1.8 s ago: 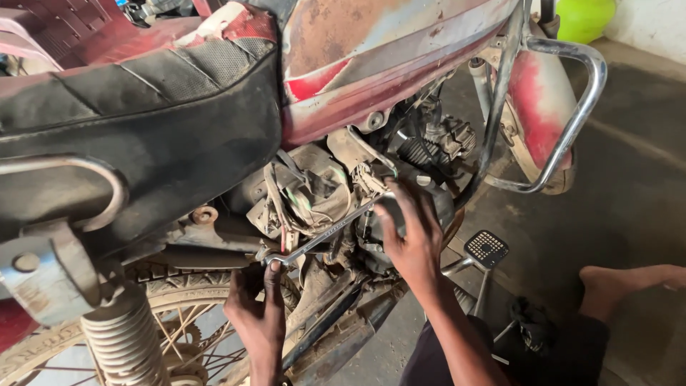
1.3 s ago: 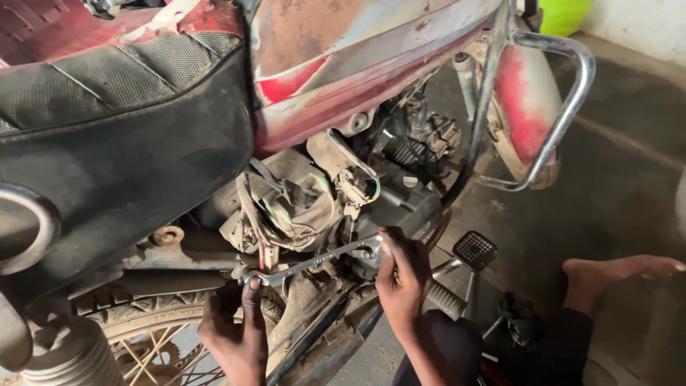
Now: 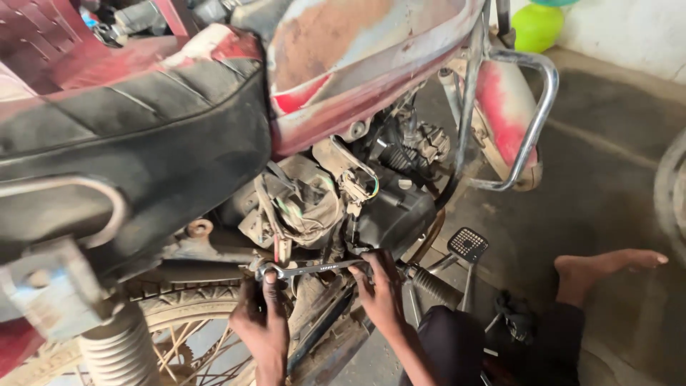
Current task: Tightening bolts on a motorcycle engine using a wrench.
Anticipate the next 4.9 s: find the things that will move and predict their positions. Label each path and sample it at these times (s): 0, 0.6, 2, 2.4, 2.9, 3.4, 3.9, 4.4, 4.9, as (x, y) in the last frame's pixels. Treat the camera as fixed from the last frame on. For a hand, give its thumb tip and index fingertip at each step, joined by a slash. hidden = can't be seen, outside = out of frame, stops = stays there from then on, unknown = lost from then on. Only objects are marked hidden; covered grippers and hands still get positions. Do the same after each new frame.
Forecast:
smaller silver ring wrench: (317, 268) (321, 248) (322, 268) (328, 270) (318, 251) (315, 251) (322, 253) (320, 256) (325, 264)
left hand: (269, 274)/(274, 279) (268, 275)/(270, 277) (272, 279)/(271, 276) (275, 281)/(268, 287) (273, 272)/(281, 279) (332, 290)/(327, 276) (319, 264)/(348, 236) (313, 272)/(359, 245) (318, 273)/(369, 251)
right hand: (356, 268)/(363, 257) (366, 229)/(372, 215) (351, 265)/(367, 260) (354, 264)/(372, 256) (344, 241)/(365, 218) (328, 238)/(356, 218) (332, 236)/(363, 214) (345, 226)/(369, 221) (342, 239)/(373, 231)

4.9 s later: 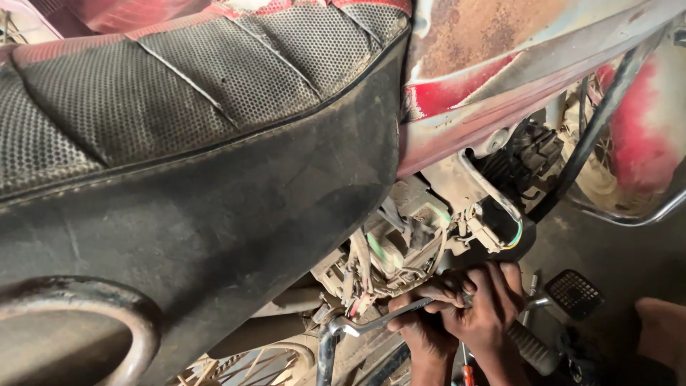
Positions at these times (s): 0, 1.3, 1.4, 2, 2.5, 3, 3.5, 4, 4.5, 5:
smaller silver ring wrench: (394, 313) (430, 352) (425, 344) (412, 338) (405, 344) (401, 337) (414, 349) (436, 384) (435, 367) (422, 350)
left hand: (387, 328)/(450, 300) (411, 321)/(430, 315) (407, 319)/(427, 315) (402, 330)/(432, 303) (379, 340)/(441, 325) (369, 336)/(435, 326) (381, 361)/(443, 342) (405, 353)/(452, 331) (405, 342)/(454, 319) (371, 347)/(408, 298)
right hand: (425, 288)/(465, 279) (454, 323)/(486, 296) (450, 316)/(479, 290) (438, 304)/(459, 265) (432, 312)/(440, 288) (439, 307)/(456, 285) (439, 314)/(450, 304) (461, 346)/(482, 327) (464, 325)/(490, 286) (450, 315)/(469, 268)

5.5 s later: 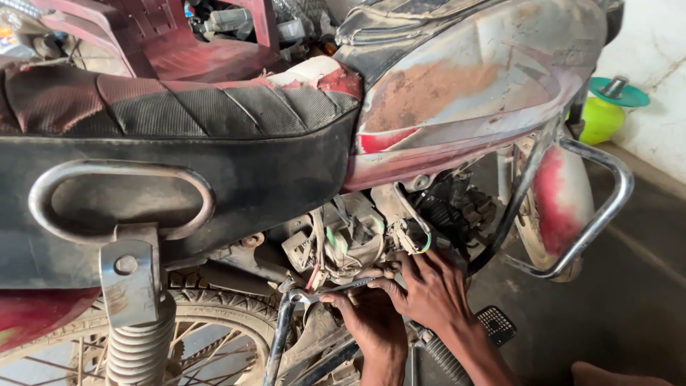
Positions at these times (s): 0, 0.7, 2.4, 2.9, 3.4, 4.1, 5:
smaller silver ring wrench: (352, 285) (363, 279) (490, 380) (485, 373) stops
larger silver ring wrench: hidden hidden hidden hidden outside outside (427, 341)
left hand: (324, 297)/(352, 259) (334, 293)/(371, 272) unknown
right hand: (379, 280)/(402, 250) (389, 271)/(415, 260) outside outside outside outside (436, 345)/(434, 334)

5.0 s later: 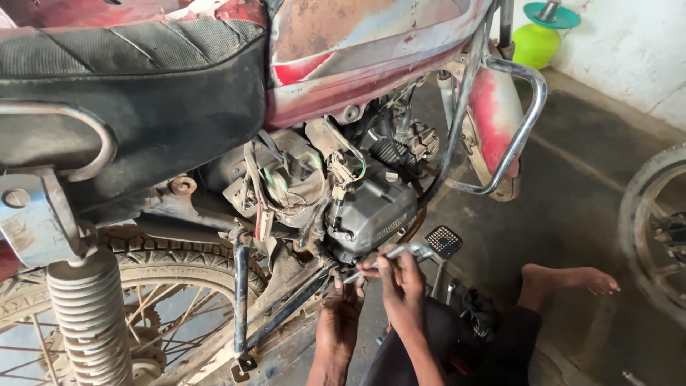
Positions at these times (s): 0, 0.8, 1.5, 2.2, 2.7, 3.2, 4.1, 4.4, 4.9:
larger silver ring wrench: (381, 263) (369, 237) (344, 247) (350, 244) (388, 249) (377, 242) (382, 246) (371, 241) (354, 246)
left hand: (340, 285)/(344, 277) (333, 278)/(338, 274) (327, 280)/(340, 276) (325, 281)/(335, 275) (335, 283)/(334, 282) (328, 277)/(336, 273) (330, 277)/(335, 271) (324, 278)/(336, 275) (323, 282)/(334, 276)
right hand: (383, 260)/(382, 251) (378, 209)/(381, 207) (352, 233)/(360, 211) (353, 226)/(365, 201) (410, 222)/(416, 222) (398, 214)/(408, 212) (400, 222)/(412, 215) (389, 215)/(400, 209) (367, 224)/(383, 201)

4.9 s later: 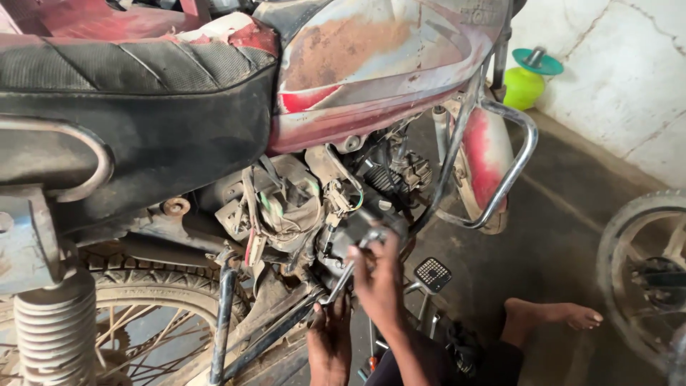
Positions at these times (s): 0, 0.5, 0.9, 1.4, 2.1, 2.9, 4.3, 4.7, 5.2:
larger silver ring wrench: (349, 270) (373, 269) (373, 270) (342, 272) (372, 268) (369, 266) (373, 262) (369, 263) (374, 272)
left hand: (314, 305)/(326, 299) (322, 302)/(329, 299) (326, 304)/(330, 302) (328, 311)/(335, 303) (327, 309)/(331, 302) (326, 309)/(329, 306) (330, 301)/(337, 298) (337, 293)/(351, 288) (341, 289)/(346, 291)
right hand: (365, 250)/(382, 227) (393, 239)/(408, 231) (397, 243)/(396, 244) (337, 255)/(351, 223) (391, 238)/(399, 235) (381, 240)/(409, 215) (391, 228)/(401, 220) (393, 222)/(396, 228) (410, 229)/(413, 240)

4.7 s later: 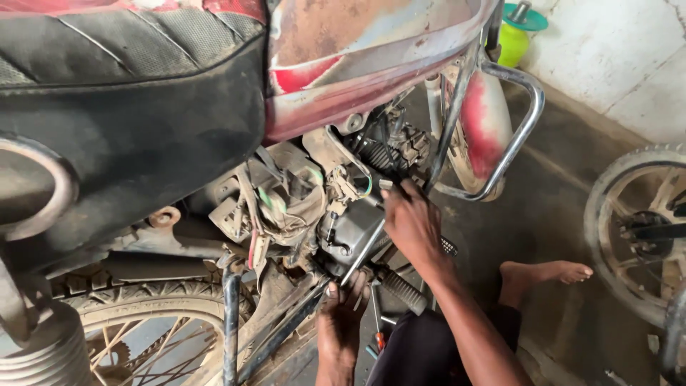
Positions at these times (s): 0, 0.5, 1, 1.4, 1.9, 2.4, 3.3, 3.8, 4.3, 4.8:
larger silver ring wrench: (366, 250) (370, 258) (377, 257) (372, 257) (357, 269) (357, 264) (368, 262) (369, 259) (372, 273) (358, 266)
left hand: (333, 284)/(347, 277) (336, 279)/(342, 279) (340, 286)/(342, 285) (334, 292)/(343, 287) (326, 295)/(335, 283) (329, 296)/(335, 291) (334, 292)/(345, 291) (339, 299)/(327, 284) (332, 298)/(338, 298) (317, 299)/(332, 294)
right hand: (390, 204)/(393, 210) (407, 210)/(410, 221) (410, 212)/(410, 206) (391, 212)/(397, 218) (384, 233)/(369, 221) (371, 223)/(366, 216) (378, 215)/(381, 215) (381, 220)/(392, 236) (397, 224)/(412, 241) (373, 228)/(386, 239)

